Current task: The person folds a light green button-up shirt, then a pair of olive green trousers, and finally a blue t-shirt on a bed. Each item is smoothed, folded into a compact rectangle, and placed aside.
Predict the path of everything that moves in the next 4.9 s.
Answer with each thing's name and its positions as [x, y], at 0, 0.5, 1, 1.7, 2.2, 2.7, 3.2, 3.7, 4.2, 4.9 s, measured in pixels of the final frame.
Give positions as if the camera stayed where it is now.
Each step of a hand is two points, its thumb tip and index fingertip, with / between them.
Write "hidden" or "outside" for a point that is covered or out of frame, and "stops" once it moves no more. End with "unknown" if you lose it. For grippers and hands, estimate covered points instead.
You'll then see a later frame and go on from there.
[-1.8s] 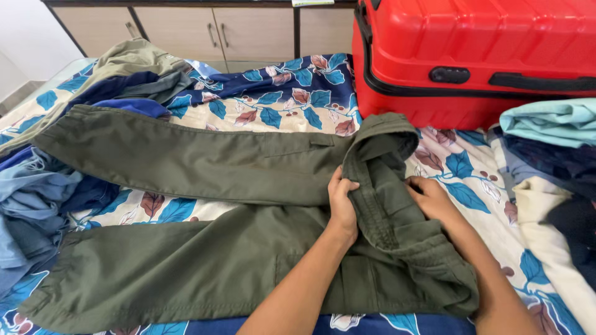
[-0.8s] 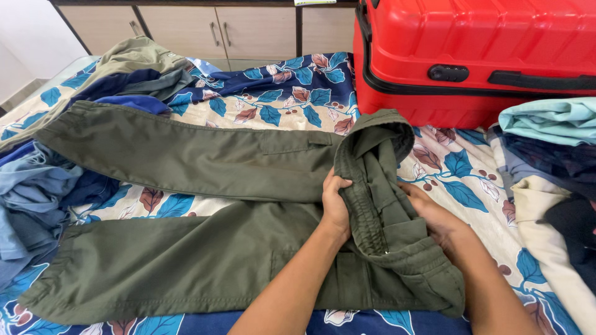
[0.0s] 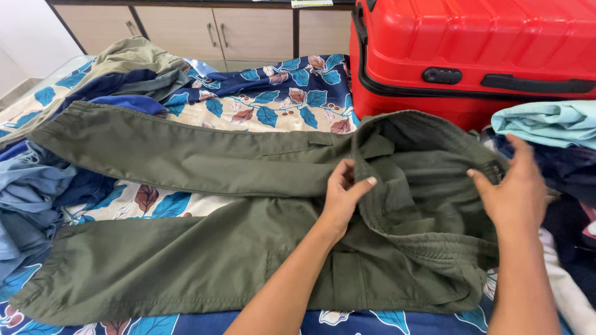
olive green cargo trousers: [279, 212] [281, 211] [291, 211] [293, 222] [292, 217] [303, 228] [298, 231] [291, 227] [295, 226] [301, 225]
left hand: [372, 180]/[368, 167] [390, 199]/[389, 176] [383, 186]/[382, 173] [403, 244]/[414, 218] outside/[472, 309] outside [293, 183]/[290, 163] [177, 172]/[173, 152] [171, 171]/[166, 151] [195, 156]/[196, 134]
right hand: [472, 177]/[509, 145] [474, 189]/[481, 165] [419, 269]/[425, 239] [464, 237]/[476, 212] [427, 187]/[452, 167] [455, 175]/[463, 150] [319, 175]/[322, 144] [309, 184]/[312, 156] [308, 184]/[313, 154] [398, 157]/[391, 139]

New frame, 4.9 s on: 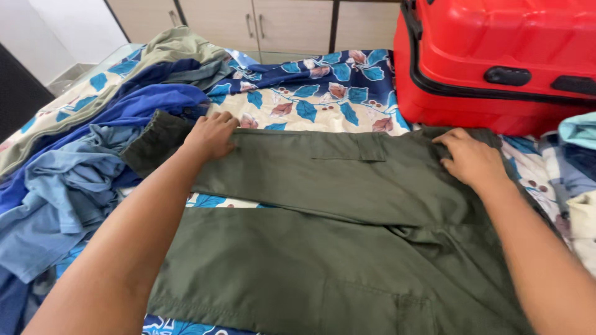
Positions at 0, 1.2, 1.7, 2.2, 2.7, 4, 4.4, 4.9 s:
olive green cargo trousers: [335, 225] [329, 273] [338, 273] [347, 262] [327, 215] [354, 208] [356, 215] [351, 225]
left hand: [234, 147]/[236, 125] [134, 240]/[169, 222] [184, 228]/[179, 216] [229, 244]/[236, 208] [219, 216]/[214, 187] [278, 245]/[287, 234] [157, 256]/[169, 229] [123, 304]/[136, 275]
right hand: [444, 163]/[438, 143] outside/[539, 306] [485, 259]/[486, 234] [491, 263]/[490, 249] [474, 140]/[475, 114] [589, 206]/[566, 181] [516, 224]/[511, 193] [312, 273]/[304, 248]

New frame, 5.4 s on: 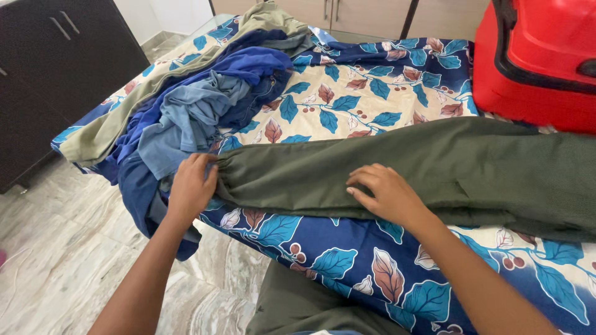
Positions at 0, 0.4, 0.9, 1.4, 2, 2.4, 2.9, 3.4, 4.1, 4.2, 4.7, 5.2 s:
olive green cargo trousers: [414, 172] [417, 174] [417, 168] [422, 175] [442, 176] [456, 178] [493, 190] [500, 185] [497, 168] [479, 162] [454, 167] [455, 168]
left hand: [218, 171]/[216, 160] [244, 169]/[230, 141] [223, 123]/[205, 97] [254, 124]/[254, 86] [316, 110]/[320, 108] [293, 135]/[294, 129] [391, 154]/[391, 137] [402, 161]/[390, 130] [407, 142]/[408, 114] [392, 132]/[394, 104] [359, 142]/[364, 111] [352, 128]/[342, 115]
right hand: [351, 192]/[352, 184] [319, 191]/[323, 153] [324, 184]/[325, 158] [337, 172]/[330, 159] [357, 155]/[351, 146] [380, 151]/[381, 132] outside [477, 198]/[493, 174] [468, 227]/[481, 173] [493, 227]/[500, 174] [502, 115]/[504, 93] [448, 125]/[438, 120]

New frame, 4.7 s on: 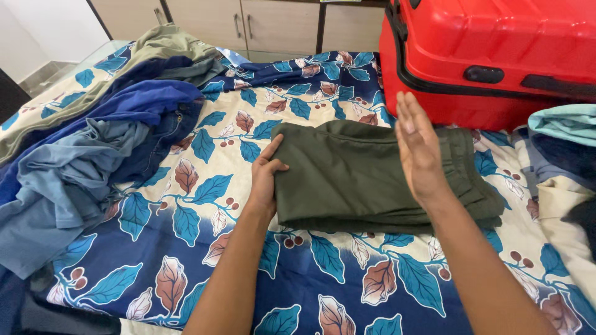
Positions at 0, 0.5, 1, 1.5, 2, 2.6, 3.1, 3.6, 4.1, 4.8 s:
olive green cargo trousers: [382, 177] [384, 174] [393, 174] [406, 170] [436, 161] [427, 171] [425, 176] [425, 171] [430, 174] [440, 174]
left hand: [284, 169]/[284, 134] [276, 152]/[265, 138] [287, 156]/[285, 130] [283, 146]/[290, 127] [313, 158]/[309, 135] [426, 191]/[424, 146] [427, 207]/[413, 156] [408, 161]/[381, 122] [409, 160]/[405, 152] [395, 167]/[419, 164]
right hand: [410, 125]/[409, 99] [368, 134]/[360, 127] [308, 164]/[308, 156] [336, 143]/[334, 151] [468, 144]/[474, 122] [416, 176]/[426, 143] [415, 182]/[438, 151] [440, 170]/[479, 150] [448, 172]/[505, 150] [481, 162]/[461, 164]

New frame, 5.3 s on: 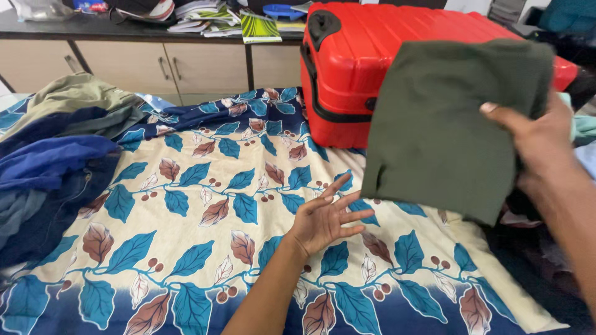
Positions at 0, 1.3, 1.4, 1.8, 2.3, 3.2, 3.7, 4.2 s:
royal blue t-shirt: [51, 160] [51, 160] [51, 160] [51, 160] [68, 159] [258, 188] [284, 196] [282, 198]
light blue shirt: [17, 209] [17, 209] [17, 209] [17, 209] [17, 209] [17, 209] [46, 273] [30, 280]
left hand: [330, 199]/[350, 175] [245, 214]/[251, 199] [189, 217]/[194, 202] [40, 208]/[25, 171] [45, 176]/[26, 171] [245, 207]/[242, 177] [172, 216]/[167, 192] [157, 210]/[153, 177]
right hand: [485, 112]/[507, 82] [333, 166]/[333, 159] [277, 191]/[275, 183] [194, 222]/[195, 220] [199, 223]/[198, 221] [298, 173]/[297, 172] [319, 203]/[318, 178] [304, 216]/[298, 199]

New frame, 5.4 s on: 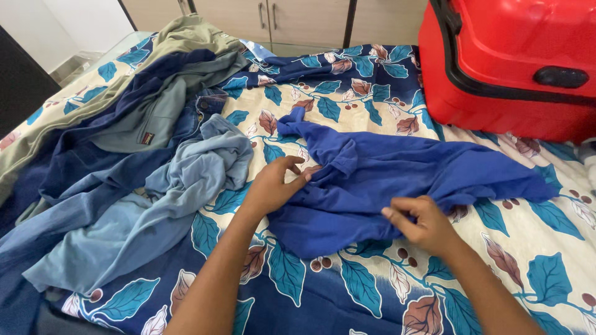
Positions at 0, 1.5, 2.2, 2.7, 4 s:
royal blue t-shirt: [386, 181] [386, 213] [384, 215] [362, 203] [352, 176]
left hand: [311, 175]/[304, 157] [314, 163]/[290, 134] [318, 171]/[322, 163] [270, 142]/[269, 136] [276, 149]/[273, 133]
right hand: [383, 211]/[401, 221] [358, 224]/[359, 225] [354, 182]/[346, 149] [346, 153]/[345, 148] [407, 163]/[405, 149]

